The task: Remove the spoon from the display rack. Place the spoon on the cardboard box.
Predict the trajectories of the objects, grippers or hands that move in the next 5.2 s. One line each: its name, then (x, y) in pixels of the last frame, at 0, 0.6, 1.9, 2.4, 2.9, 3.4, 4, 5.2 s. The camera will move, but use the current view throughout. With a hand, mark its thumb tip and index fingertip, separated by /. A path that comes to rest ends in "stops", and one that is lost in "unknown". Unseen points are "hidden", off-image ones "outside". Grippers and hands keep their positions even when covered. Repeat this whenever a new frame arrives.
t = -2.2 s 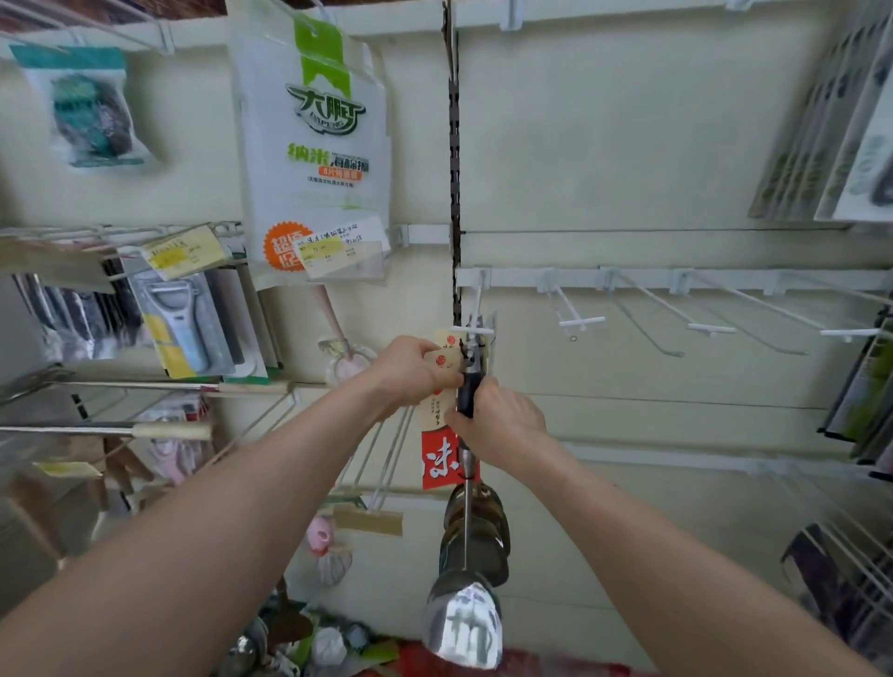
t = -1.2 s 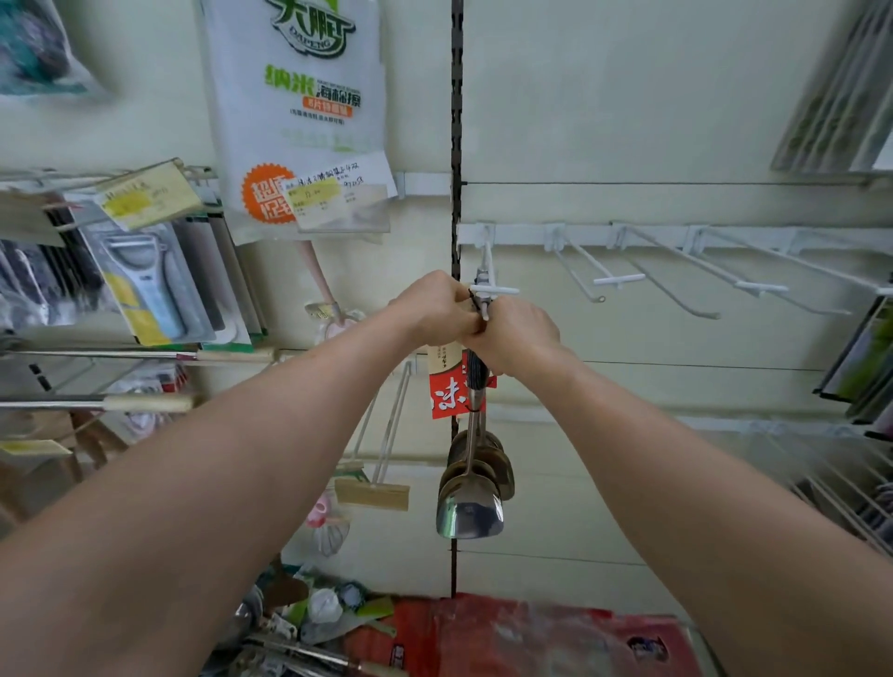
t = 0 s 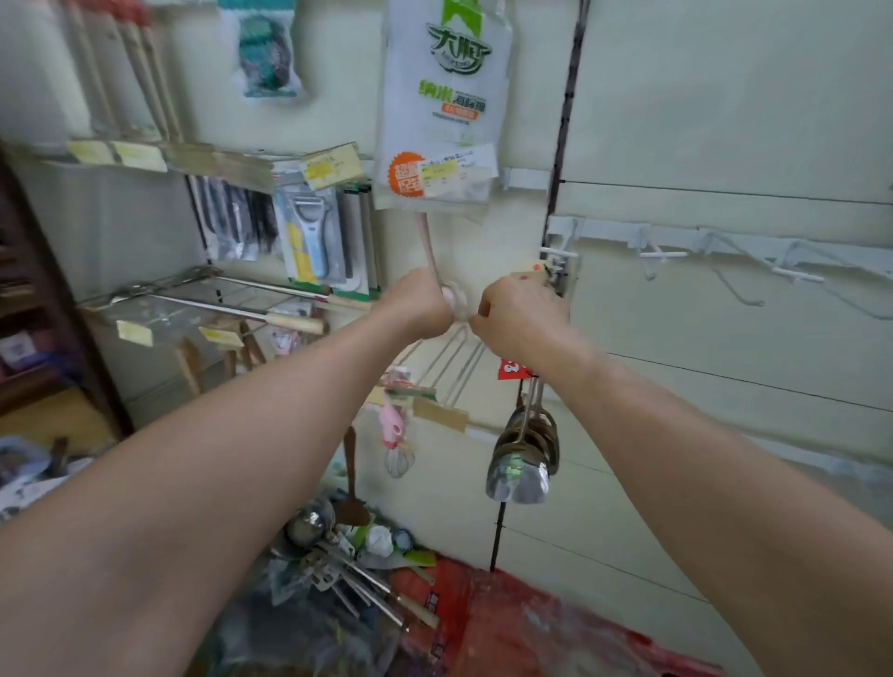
steel spatula with white label: hidden hidden (67, 518) (67, 518) (80, 529) (87, 533) (67, 484) (201, 426)
steel spatula with white label: hidden hidden (6, 518) (6, 518) (6, 518) (9, 519) outside (132, 428)
left hand: (431, 307)/(432, 308) (164, 370)/(166, 373) outside outside outside outside outside (151, 383)/(144, 373)
right hand: (482, 308)/(485, 308) (197, 369)/(220, 363) outside/(6, 451) (42, 461)/(54, 457) (48, 466)/(63, 455) (47, 478)/(66, 472) (27, 419)/(56, 413) (185, 390)/(184, 388)

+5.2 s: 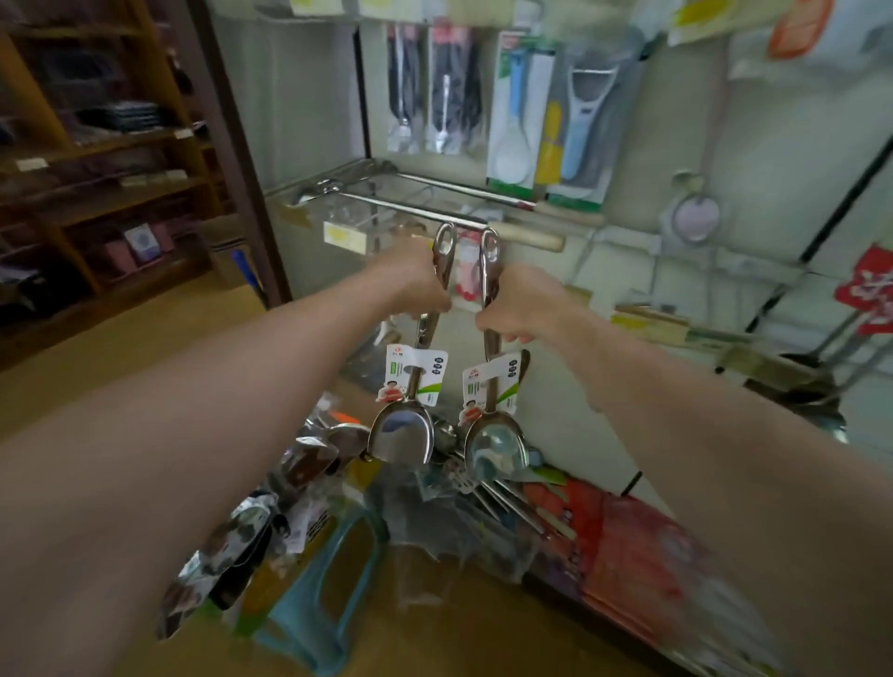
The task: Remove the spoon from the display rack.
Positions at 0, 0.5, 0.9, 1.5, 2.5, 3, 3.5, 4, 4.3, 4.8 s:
steel spatula with white label: (491, 356) (751, 450) outside outside outside outside outside outside outside outside
steel spatula with white label: (421, 352) (637, 419) (840, 489) outside outside outside outside outside outside outside
left hand: (450, 304)/(436, 291) (699, 380)/(703, 372) outside outside outside outside outside outside outside outside
right hand: (490, 315)/(491, 313) (764, 397)/(794, 403) outside outside outside outside outside outside outside outside

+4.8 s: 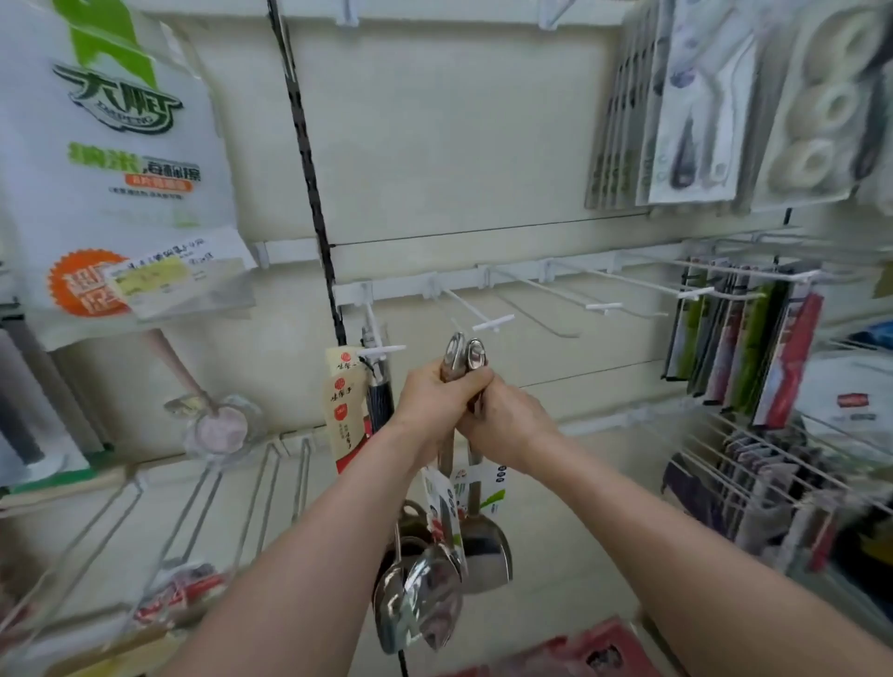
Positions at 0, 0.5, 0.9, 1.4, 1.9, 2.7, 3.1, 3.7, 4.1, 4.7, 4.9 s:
steel spatula with white label: (474, 472) (489, 453) (489, 462) (490, 454) (490, 460) (495, 467) (492, 469) (490, 465) (488, 455) (480, 440) (485, 433)
steel spatula with white label: (444, 489) (457, 477) (465, 483) (479, 514) (498, 523) (510, 504) (501, 488) (498, 492) (495, 477) (488, 453) (489, 450)
left hand: (490, 369)/(486, 371) (485, 353)/(474, 356) (480, 356)/(473, 352) (483, 375)/(478, 385) (504, 388)/(501, 396) (501, 364)/(485, 385) (497, 357)/(480, 380) (497, 365)/(478, 391) (487, 363)/(469, 388) (480, 356)/(470, 382) (470, 364)/(462, 395)
right hand: (457, 406)/(465, 391) (461, 389)/(463, 372) (472, 398)/(479, 394) (457, 471)/(449, 456) (482, 469)/(475, 464) (486, 426)/(484, 430) (477, 418)/(470, 413) (478, 429)/(472, 422) (469, 410)/(473, 409) (464, 394)/(470, 405) (468, 392)/(484, 407)

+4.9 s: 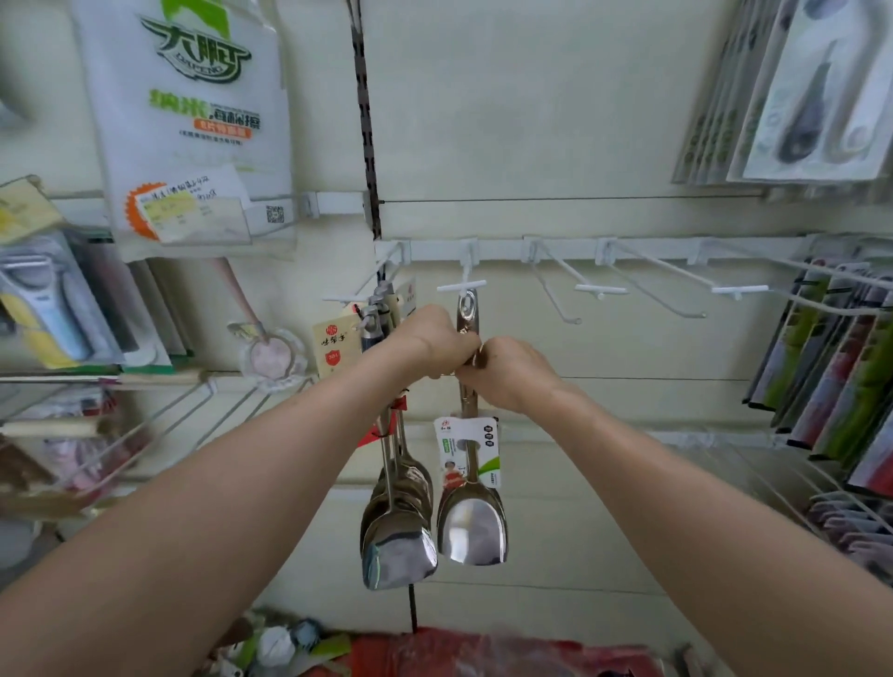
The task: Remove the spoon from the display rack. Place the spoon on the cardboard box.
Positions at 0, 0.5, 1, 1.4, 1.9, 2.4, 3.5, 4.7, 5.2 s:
left hand: (470, 335)/(454, 365) (406, 375)/(407, 389) (108, 506)/(104, 514) outside outside outside outside outside outside
right hand: (464, 364)/(477, 382) (446, 366)/(452, 373) (187, 487)/(199, 475) outside outside outside outside outside outside

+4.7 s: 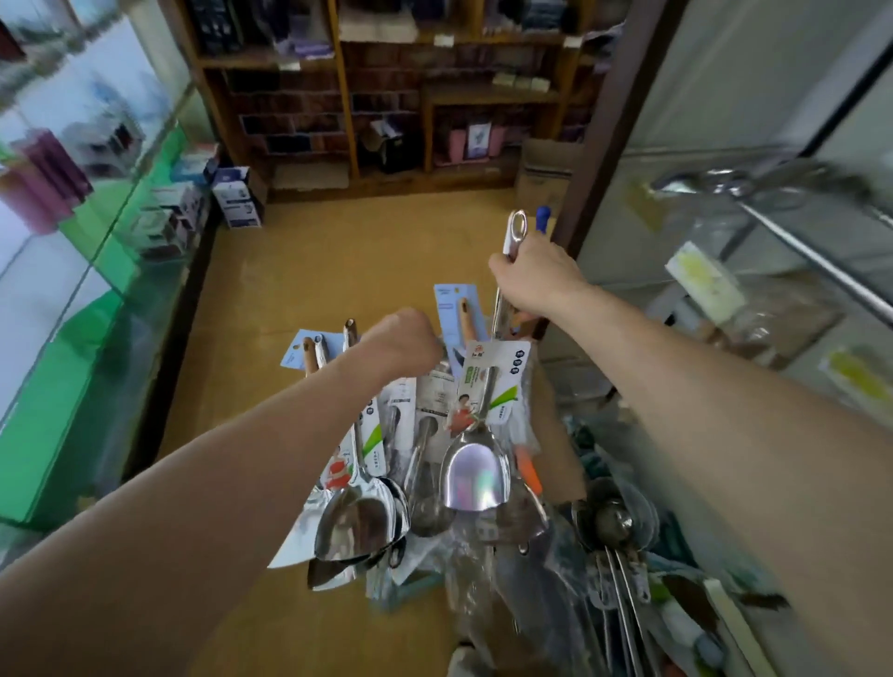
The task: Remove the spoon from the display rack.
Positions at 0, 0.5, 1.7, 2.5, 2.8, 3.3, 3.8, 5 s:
steel spatula with white label: (494, 363) (639, 458) hidden hidden hidden hidden hidden hidden
left hand: (434, 340)/(427, 356) (564, 444)/(554, 434) unknown
right hand: (497, 251)/(508, 264) (702, 300)/(738, 344) unknown

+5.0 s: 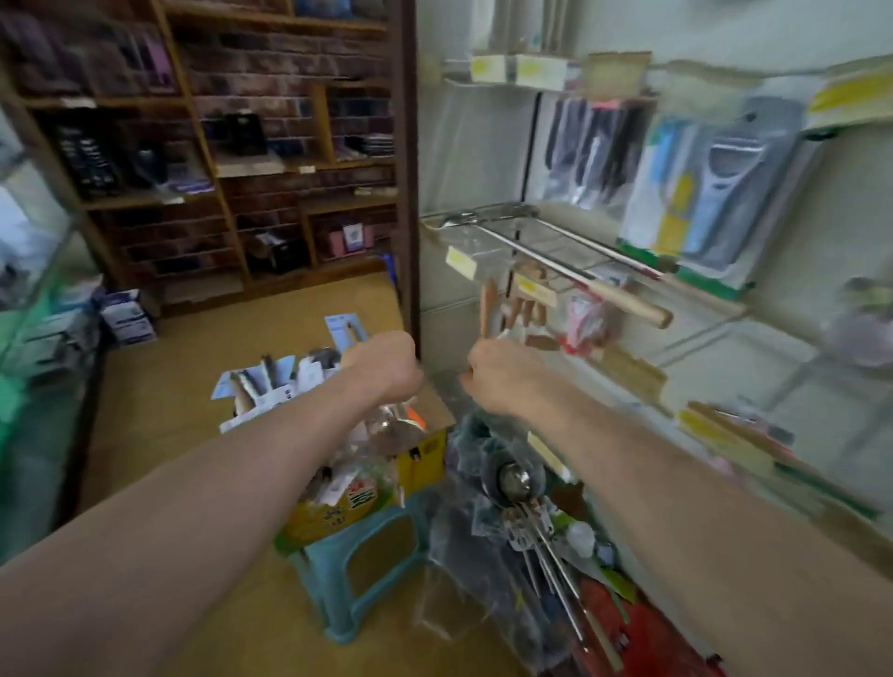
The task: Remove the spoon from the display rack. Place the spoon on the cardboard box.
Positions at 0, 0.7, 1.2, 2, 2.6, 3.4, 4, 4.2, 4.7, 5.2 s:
large steel spatula with white label: hidden (277, 417) (277, 417) (283, 418) (317, 411) (351, 402) (427, 382) (500, 410) (857, 618) outside
steel spatula with white and green label: hidden (275, 424) (275, 424) (275, 424) (277, 430) (295, 398) (369, 360) (430, 388) (710, 540) outside
left hand: (410, 365)/(403, 366) (219, 400)/(220, 406) (218, 442)/(219, 446) (217, 446)/(222, 453) (259, 390)/(239, 388) (297, 351)/(281, 368) (388, 337)/(369, 345) (455, 368)/(430, 380) (776, 544)/(790, 547) outside
right hand: (469, 368)/(473, 371) (308, 384)/(306, 391) (277, 394)/(275, 392) (268, 371)/(274, 373) (292, 362)/(307, 366) (320, 350)/(338, 353) (407, 353)/(421, 357) (480, 395)/(502, 397) (859, 550)/(865, 560) outside

